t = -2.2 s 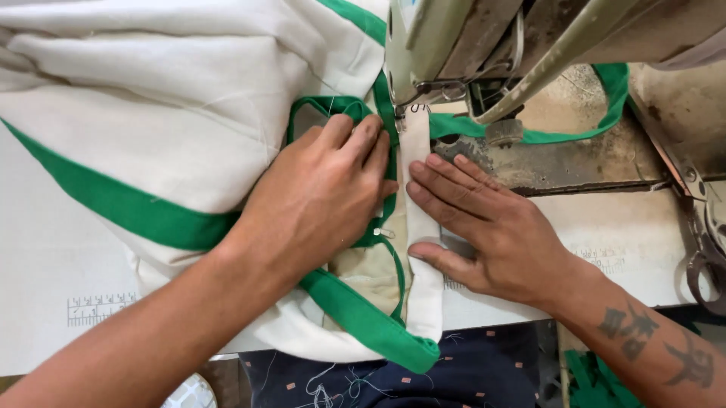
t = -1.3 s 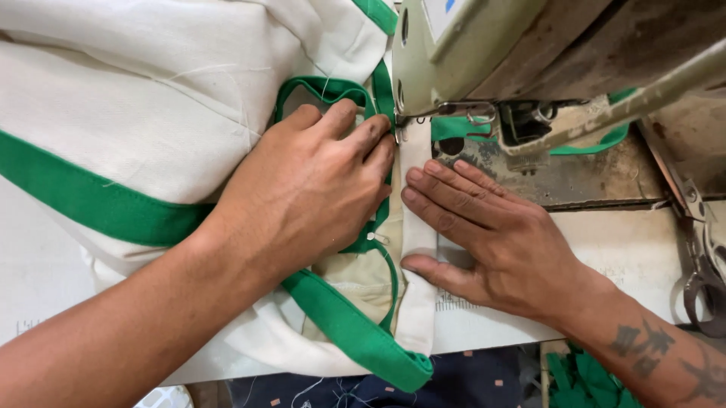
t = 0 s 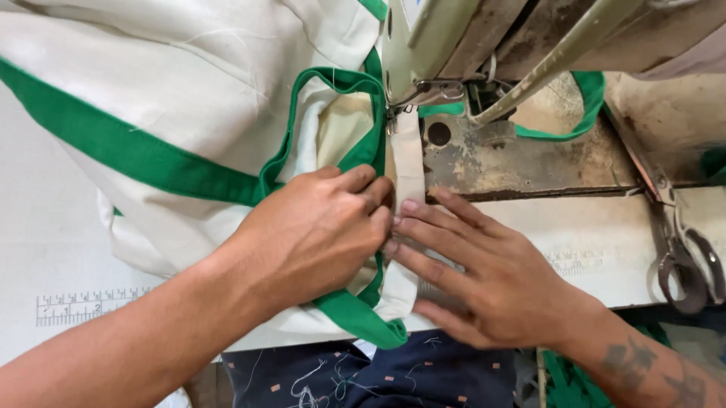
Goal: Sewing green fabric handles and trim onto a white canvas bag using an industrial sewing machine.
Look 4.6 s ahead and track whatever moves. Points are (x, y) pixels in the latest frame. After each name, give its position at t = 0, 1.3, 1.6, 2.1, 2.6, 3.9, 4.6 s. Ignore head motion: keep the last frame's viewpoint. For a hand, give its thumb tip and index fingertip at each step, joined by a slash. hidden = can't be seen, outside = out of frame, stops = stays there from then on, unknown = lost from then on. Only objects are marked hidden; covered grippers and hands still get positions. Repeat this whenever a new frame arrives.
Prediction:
white canvas bag with green handles: (233, 136) (230, 128) (227, 109) (227, 95) (239, 131) (274, 231) (227, 198)
left hand: (370, 227)/(368, 225) (379, 227)/(395, 186) (374, 204)/(392, 161) (375, 185)/(391, 147) (431, 364)/(406, 379) outside/(285, 304) (371, 247)/(422, 209)
right hand: (413, 288)/(391, 244) (405, 223)/(402, 170) (403, 200)/(397, 147) (408, 178)/(401, 124) (415, 205)/(401, 176) (452, 267)/(464, 217) (442, 288)/(409, 275)

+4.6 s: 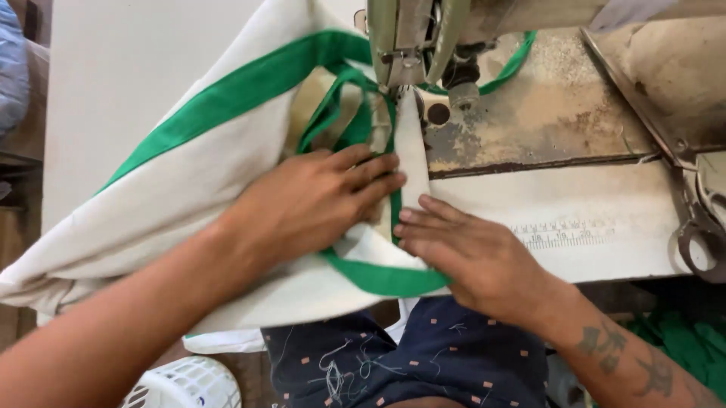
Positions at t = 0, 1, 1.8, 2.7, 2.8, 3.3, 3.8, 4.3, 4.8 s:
white canvas bag with green handles: (244, 176) (246, 171) (249, 177) (245, 169) (247, 161) (245, 145) (244, 180) (247, 184) (252, 194)
left hand: (368, 217)/(411, 181) (391, 224)/(406, 178) (381, 224)/(393, 185) (377, 223)/(400, 174) (373, 216)/(397, 170) (365, 194)/(392, 143) (414, 317)/(413, 346) (324, 287)/(340, 251) (377, 289)/(417, 248)
right hand: (437, 256)/(405, 244) (445, 250)/(406, 242) (420, 227)/(411, 170) (417, 231)/(402, 170) (417, 226)/(402, 165) (413, 201)/(396, 138) (428, 226)/(396, 200) (446, 277)/(442, 269) (488, 288)/(461, 272)

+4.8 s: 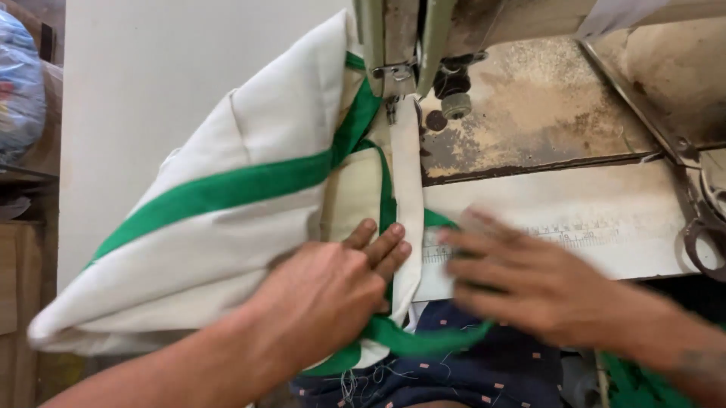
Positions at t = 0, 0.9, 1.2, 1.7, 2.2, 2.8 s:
white canvas bag with green handles: (255, 210) (269, 231) (269, 219) (263, 217) (257, 206) (255, 178)
left hand: (379, 299)/(419, 257) (382, 265)/(404, 211) (384, 243)/(402, 193) (394, 248)/(401, 188) (379, 255)/(401, 184) (373, 233)/(390, 154)
right hand: (490, 296)/(462, 281) (440, 250)/(417, 171) (466, 200)/(445, 189) (421, 252)/(410, 200) (417, 232)/(402, 158) (413, 195)/(399, 115)

